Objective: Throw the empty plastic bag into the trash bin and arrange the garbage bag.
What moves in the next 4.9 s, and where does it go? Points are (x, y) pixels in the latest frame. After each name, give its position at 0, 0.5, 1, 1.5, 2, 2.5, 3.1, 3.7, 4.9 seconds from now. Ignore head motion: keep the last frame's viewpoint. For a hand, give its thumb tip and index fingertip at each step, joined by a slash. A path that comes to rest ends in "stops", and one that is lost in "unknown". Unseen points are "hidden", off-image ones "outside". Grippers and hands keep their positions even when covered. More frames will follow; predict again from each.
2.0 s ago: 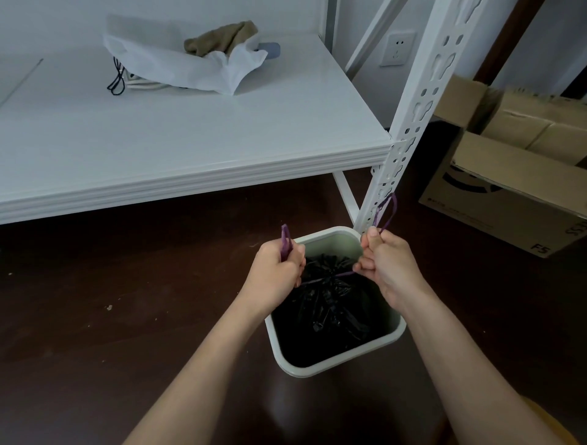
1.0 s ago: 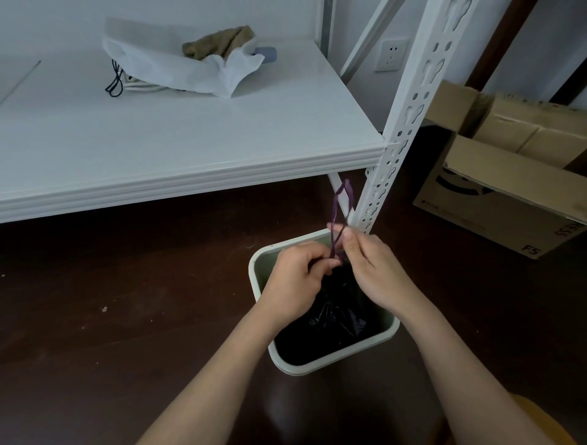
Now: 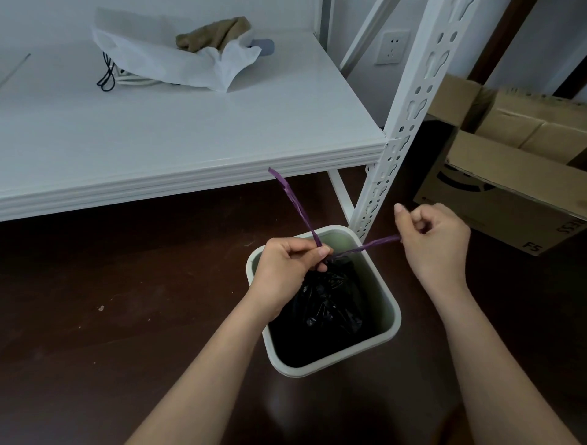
left hand: (324, 251)/(332, 250) (323, 251)/(329, 248) (321, 271)/(320, 251) (314, 267)/(314, 250) (307, 263)/(312, 247) (322, 276)/(324, 262) (309, 262)/(305, 270) (307, 296)/(293, 303) (118, 61)/(138, 22)
right hand: (400, 206)/(405, 233) (317, 270)/(329, 261) (321, 258)/(320, 251) (325, 262)/(316, 256) (325, 261)/(326, 257) (325, 265)/(341, 255) (341, 263)/(337, 257) (353, 246)/(348, 249) outside

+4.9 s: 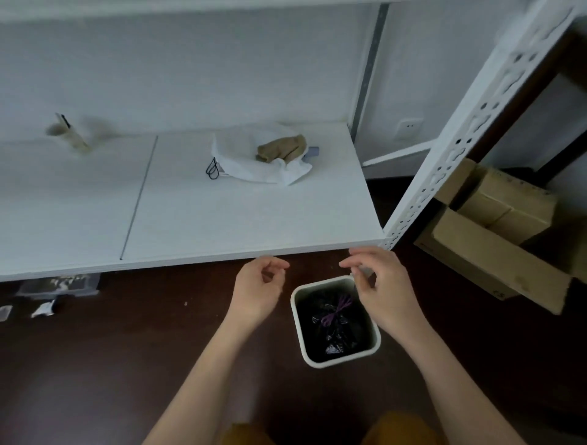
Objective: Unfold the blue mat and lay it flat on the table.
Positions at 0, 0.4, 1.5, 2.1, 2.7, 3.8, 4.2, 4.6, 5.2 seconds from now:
left hand: (280, 270)/(291, 267) (141, 158)/(164, 159) unknown
right hand: (354, 271)/(340, 267) (324, 143)/(285, 129) outside outside outside outside outside outside outside

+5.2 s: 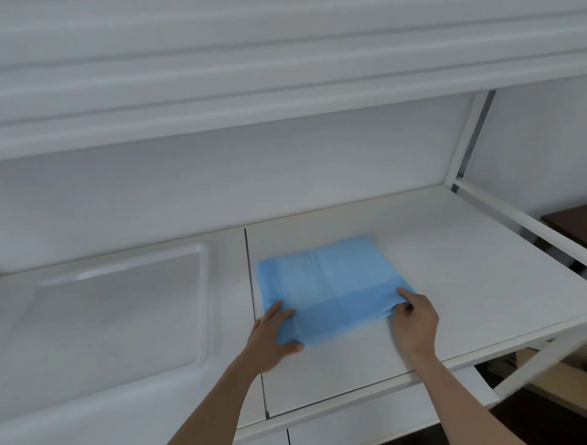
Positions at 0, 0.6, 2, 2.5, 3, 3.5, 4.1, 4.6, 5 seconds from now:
blue and white mat: (332, 288) (322, 293) (331, 286) (330, 292) (348, 278) (355, 278) (348, 291) (349, 299) (347, 294)
left hand: (306, 346)/(293, 309) (281, 317)/(281, 313) (303, 310)/(300, 297) (299, 317)/(300, 324) (301, 329)/(301, 328) (306, 318)/(295, 314) (274, 318)/(288, 318) (253, 306)/(271, 322) (299, 322)/(290, 333)
right hand: (404, 310)/(397, 295) (331, 342)/(335, 351) (364, 335)/(353, 320) (386, 294)/(383, 295) (420, 258)/(412, 261) (378, 296)/(390, 263) (374, 315)/(362, 286) (393, 302)/(368, 289) (376, 311)/(360, 284)

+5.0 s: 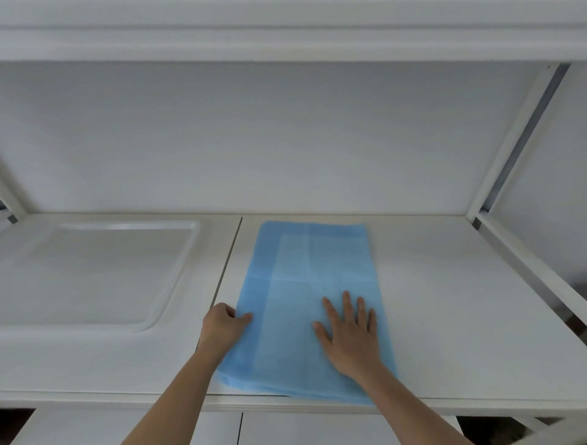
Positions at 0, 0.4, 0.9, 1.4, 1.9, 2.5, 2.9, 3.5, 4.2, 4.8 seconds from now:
blue and white mat: (309, 301) (297, 296) (304, 295) (307, 296) (306, 295) (313, 297) (333, 297) (358, 298) (368, 295) (352, 297)
left hand: (249, 314)/(234, 321) (242, 323)/(227, 331) (262, 314)/(269, 318) (287, 284)/(296, 307) (284, 289)/(294, 296) (311, 315)/(294, 288) (312, 315)/(295, 288) (313, 315)/(295, 287) (314, 316)/(294, 290) (307, 304)/(283, 309)
right hand: (318, 322)/(324, 295) (307, 313)/(313, 286) (305, 333)/(299, 309) (302, 322)/(299, 325) (311, 324)/(310, 328) (387, 314)/(377, 303) (448, 314)/(439, 300) (518, 317)/(512, 302) (389, 323)/(395, 306) (366, 328)/(382, 305)

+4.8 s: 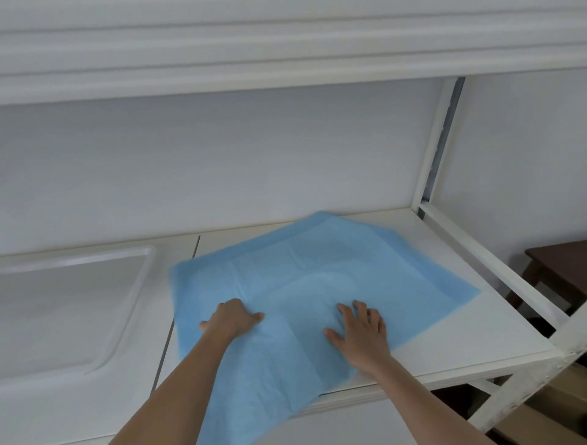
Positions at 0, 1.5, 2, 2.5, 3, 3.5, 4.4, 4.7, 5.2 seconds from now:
blue and white mat: (310, 298) (251, 328) (243, 330) (244, 327) (244, 327) (246, 327) (240, 326) (242, 326) (246, 322)
left hand: (267, 313)/(244, 321) (187, 339)/(179, 332) (140, 373)/(135, 358) (139, 365)/(144, 355) (144, 353)/(139, 346) (148, 349)/(150, 344) (244, 324)/(254, 308) (263, 323)/(271, 310) (229, 311)/(221, 298)
right hand: (326, 326)/(339, 302) (292, 339)/(297, 310) (276, 337)/(269, 316) (277, 340)/(273, 329) (277, 338)/(273, 326) (275, 336)/(271, 321) (271, 327)/(272, 318) (266, 332)/(268, 321) (291, 322)/(292, 324)

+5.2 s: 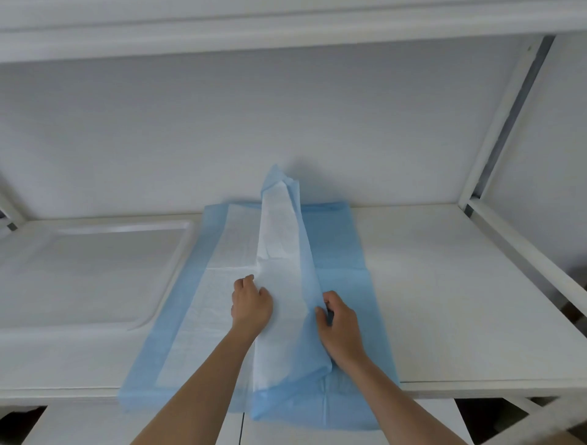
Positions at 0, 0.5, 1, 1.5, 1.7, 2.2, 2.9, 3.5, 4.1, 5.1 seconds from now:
blue and white mat: (275, 303) (275, 303) (291, 302) (309, 299) (314, 299) (326, 302) (342, 302) (345, 301) (342, 304) (339, 303)
left hand: (260, 290)/(252, 277) (263, 310)/(265, 280) (295, 310)/(279, 282) (295, 309)/(280, 280) (293, 310)/(283, 281) (306, 311)/(291, 282) (300, 316)/(280, 285) (314, 309)/(304, 279) (317, 319)/(301, 289) (299, 307)/(296, 291)
right hand: (320, 309)/(320, 310) (334, 311)/(333, 301) (377, 308)/(392, 290) (446, 309)/(456, 296) (458, 292)/(461, 278) (369, 303)/(377, 289) (413, 308)/(421, 290) (397, 300)/(406, 279) (395, 308)/(402, 288) (348, 300)/(358, 301)

